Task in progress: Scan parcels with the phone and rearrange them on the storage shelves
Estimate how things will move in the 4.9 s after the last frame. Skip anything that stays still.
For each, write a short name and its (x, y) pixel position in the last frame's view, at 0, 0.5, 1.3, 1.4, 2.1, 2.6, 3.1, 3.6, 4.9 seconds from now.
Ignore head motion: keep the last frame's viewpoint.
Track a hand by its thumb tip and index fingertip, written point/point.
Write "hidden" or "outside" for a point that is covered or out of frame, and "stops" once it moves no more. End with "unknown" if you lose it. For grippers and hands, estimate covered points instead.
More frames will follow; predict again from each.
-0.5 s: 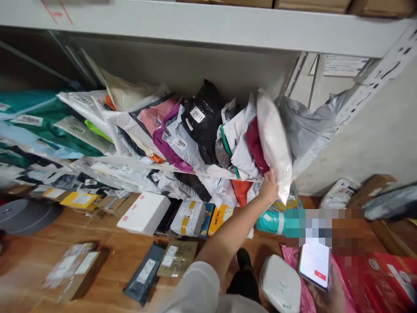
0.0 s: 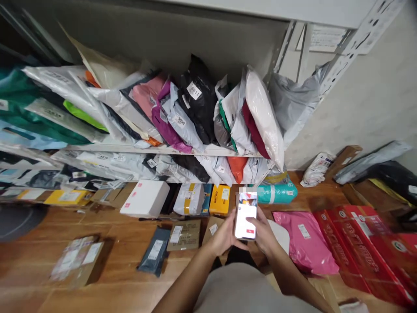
smartphone: (246, 215) (220, 224) (215, 227) (215, 228) (218, 224) (248, 214) (255, 193) (253, 203) (252, 174)
left hand: (234, 212)/(245, 207) (209, 227)/(213, 212) (203, 240)/(207, 213) (204, 246)/(207, 213) (206, 245)/(211, 211) (225, 196)/(224, 191) (234, 164)/(229, 160) (249, 170)/(245, 164) unknown
right hand: (247, 218)/(250, 206) (219, 227)/(223, 211) (221, 241)/(218, 214) (223, 242)/(218, 214) (217, 242)/(221, 211) (253, 211)/(248, 207) (261, 192)/(256, 189) (260, 205)/(256, 201) (259, 175)/(250, 175)

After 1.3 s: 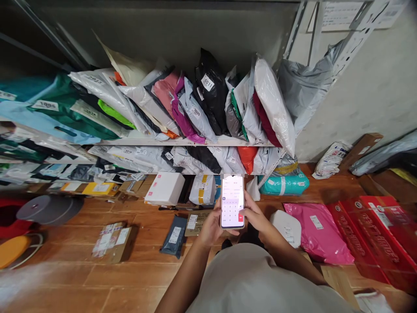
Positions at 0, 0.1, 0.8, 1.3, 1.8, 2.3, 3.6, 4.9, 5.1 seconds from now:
smartphone: (233, 201) (233, 202) (234, 199) (260, 194) (265, 178) (263, 189) (262, 163) (263, 168) (261, 169)
light grey plastic mailer: (264, 160) (264, 160) (264, 160) (264, 160) (264, 160) (261, 154) hidden (251, 159) (251, 158)
left hand: (223, 210)/(224, 192) (224, 215)/(224, 192) (225, 214)/(227, 190) (238, 179)/(236, 176) (244, 153)/(240, 149) (258, 159)/(254, 154) unknown
right hand: (239, 212)/(234, 190) (240, 212)/(234, 190) (235, 212)/(237, 188) (265, 191)/(261, 188) (272, 178)/(266, 175) (271, 191)/(266, 187) (269, 163)/(260, 164) (266, 169)/(262, 167) (262, 171)/(261, 168)

